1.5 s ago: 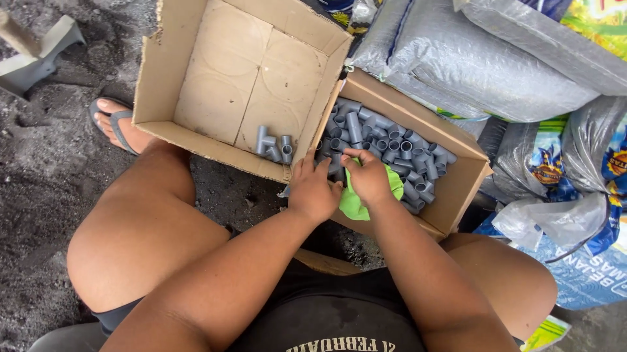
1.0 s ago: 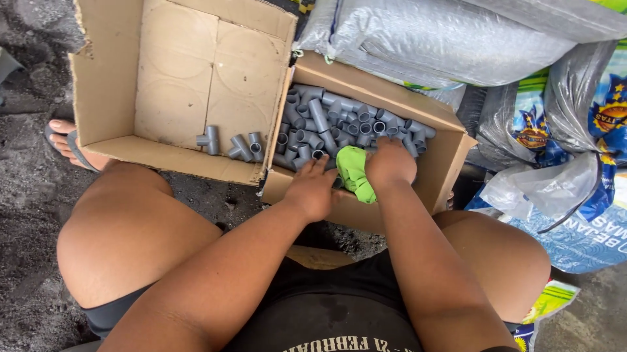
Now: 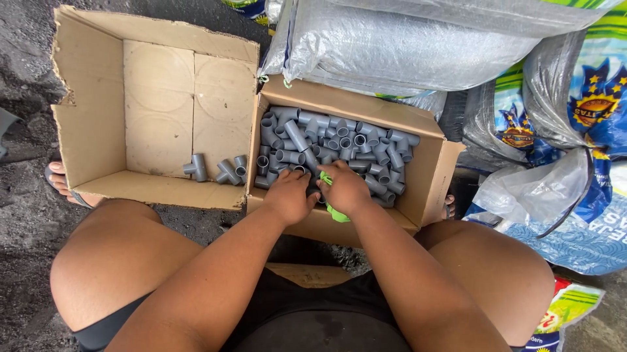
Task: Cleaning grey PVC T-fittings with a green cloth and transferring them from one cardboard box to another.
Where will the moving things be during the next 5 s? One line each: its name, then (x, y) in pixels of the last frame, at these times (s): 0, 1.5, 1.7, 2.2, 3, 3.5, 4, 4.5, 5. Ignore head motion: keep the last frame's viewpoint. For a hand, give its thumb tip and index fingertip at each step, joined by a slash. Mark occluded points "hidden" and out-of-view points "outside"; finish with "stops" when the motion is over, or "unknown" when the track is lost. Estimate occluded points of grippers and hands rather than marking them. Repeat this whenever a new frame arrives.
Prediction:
green cloth: (333, 198) (335, 215) (335, 216) (339, 225) (348, 221) (342, 222) (346, 220) stops
grey PVC T-fitting: (313, 192) (315, 222) (312, 232) (314, 226) (318, 212) (319, 214) (314, 215) (318, 217) (315, 209)
left hand: (318, 192)/(308, 175) (319, 230)/(318, 224) (319, 248)/(316, 221) (317, 237)/(325, 224) (310, 227)/(319, 211) (313, 226)/(322, 207) (303, 215)/(317, 227) (308, 218)/(317, 208) (298, 214)/(312, 219)
right hand: (324, 180)/(320, 165) (336, 229)/(328, 205) (327, 243)/(323, 210) (337, 231)/(345, 203) (324, 238)/(319, 230) (335, 228)/(332, 220) (323, 241)/(314, 234) (337, 226)/(333, 218) (311, 246)/(311, 239)

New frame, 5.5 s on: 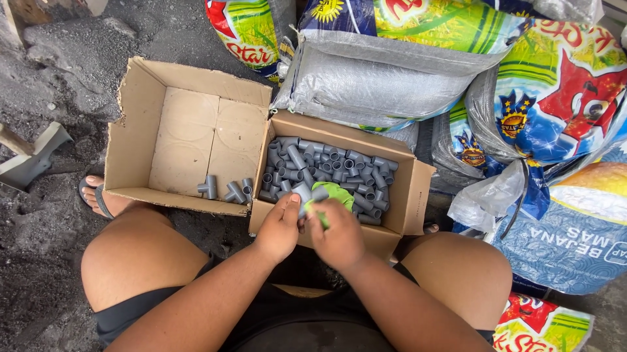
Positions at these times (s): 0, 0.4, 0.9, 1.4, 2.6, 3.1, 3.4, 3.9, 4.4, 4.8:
left hand: (294, 195)/(306, 215) (305, 197)/(312, 212) (303, 193)/(309, 213) (294, 192)/(300, 181) (304, 193)/(313, 214) (305, 198)/(311, 200) (308, 204)/(309, 204) (312, 201)/(314, 198) (300, 198)/(309, 214) (304, 195)/(312, 202)
right hand: (311, 214)/(312, 206) (317, 208)/(319, 202) (327, 204)/(325, 198) (308, 216)/(305, 210) (315, 213)/(312, 208) (328, 202)/(328, 197) (326, 204)/(327, 196) (326, 208)/(327, 203) (312, 215)/(308, 208) (319, 213)/(310, 203)

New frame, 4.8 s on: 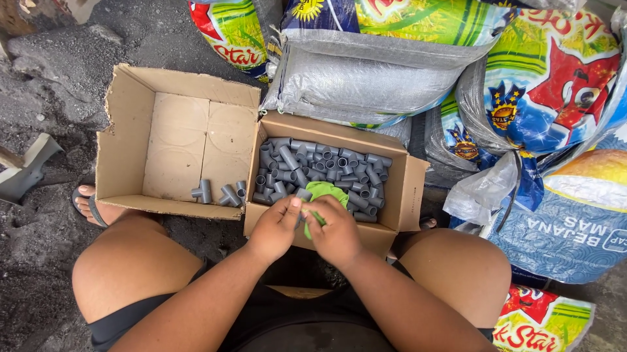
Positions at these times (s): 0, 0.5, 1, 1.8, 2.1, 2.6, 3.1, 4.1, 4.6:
grey PVC T-fitting: (302, 200) (298, 201) (299, 203) (292, 206) (298, 199) (296, 212) (299, 202) stops
left hand: (294, 196)/(304, 202) (300, 202)/(301, 199) (286, 191)/(298, 202) (284, 191)/(300, 219) (286, 189)/(291, 226) (289, 193)/(299, 207) (286, 189)/(299, 197) (284, 187)/(298, 203) (283, 190)/(295, 198)
right hand: (311, 213)/(301, 203) (316, 206)/(310, 199) (299, 226)/(296, 222) (303, 213)/(300, 195) (294, 225)/(289, 212) (311, 206)/(311, 196) (300, 221)/(296, 213) (313, 202)/(303, 186) (301, 220)/(295, 200)

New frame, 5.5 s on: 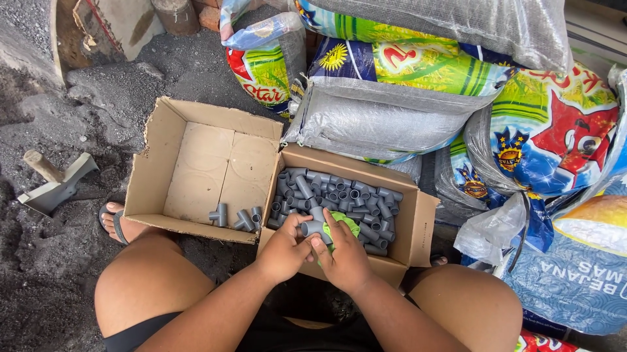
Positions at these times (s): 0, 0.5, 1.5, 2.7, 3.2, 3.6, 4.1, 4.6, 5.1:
green cloth: (342, 226) (335, 228) (332, 244) (331, 249) (332, 249) (335, 237) (334, 241) (332, 239) (331, 227)
grey PVC T-fitting: (315, 226) (311, 237) (314, 221) (321, 233) (329, 233) (323, 228) (317, 243) (321, 234) (316, 231)
left hand: (315, 238)/(314, 220) (313, 225)/(317, 222) (311, 226)/(304, 221) (319, 243)/(322, 222) (319, 242)/(318, 216) (328, 247)/(325, 233) (314, 242)/(314, 233) (331, 252)/(324, 235) (323, 232)/(321, 222)
right hand: (315, 240)/(327, 210) (322, 237)/(315, 219) (334, 227)/(328, 219) (334, 233)/(326, 226) (338, 225)/(336, 223) (329, 234)/(333, 222) (327, 233)/(324, 230) (335, 224)/(332, 229) (329, 232)/(322, 220)

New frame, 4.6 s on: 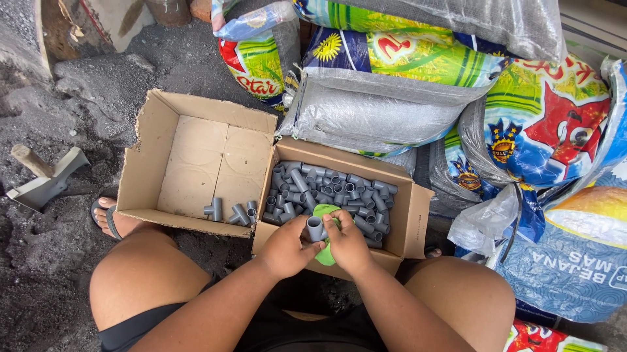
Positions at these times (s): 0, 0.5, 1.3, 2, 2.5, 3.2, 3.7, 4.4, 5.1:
green cloth: (326, 233) (325, 220) (329, 220) (335, 216) (329, 228) (328, 228) (326, 230) (328, 227) (325, 236)
grey PVC T-fitting: (315, 228) (310, 224) (306, 220) (312, 215) (318, 222) (313, 218) stops
left hand: (325, 245)/(318, 229) (317, 226)/(315, 216) (305, 222)/(309, 208) (312, 230)/(307, 209) (313, 237)/(315, 211) (313, 229)/(307, 202) (315, 229)/(309, 211) (306, 222)/(298, 201) (307, 226)/(300, 205)
right hand: (329, 218)/(326, 222) (323, 225)/(316, 213) (310, 231)/(308, 223) (317, 229)/(315, 221) (328, 222)/(323, 219) (325, 223)/(323, 220) (334, 218)/(334, 214) (324, 224)/(322, 220) (326, 220)/(323, 217)

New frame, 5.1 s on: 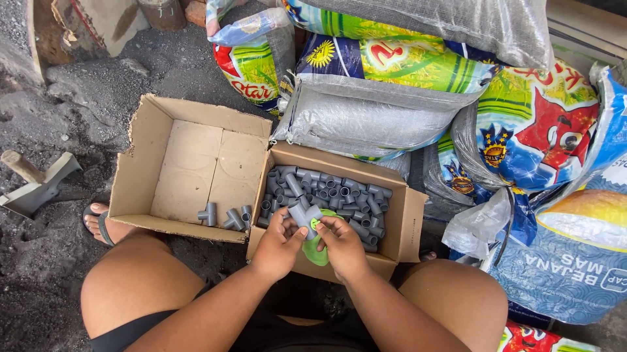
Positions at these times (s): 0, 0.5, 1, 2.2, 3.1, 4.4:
left hand: (301, 230)/(294, 209) (303, 231)/(293, 210) (302, 233)/(293, 204) (303, 228)/(296, 220) (313, 236)/(309, 220) (311, 233)/(305, 220)
right hand: (320, 224)/(317, 221) (322, 226)/(318, 228) (319, 228)/(316, 232) (317, 228)/(313, 226) (324, 222)/(321, 208) (319, 226)/(323, 210)

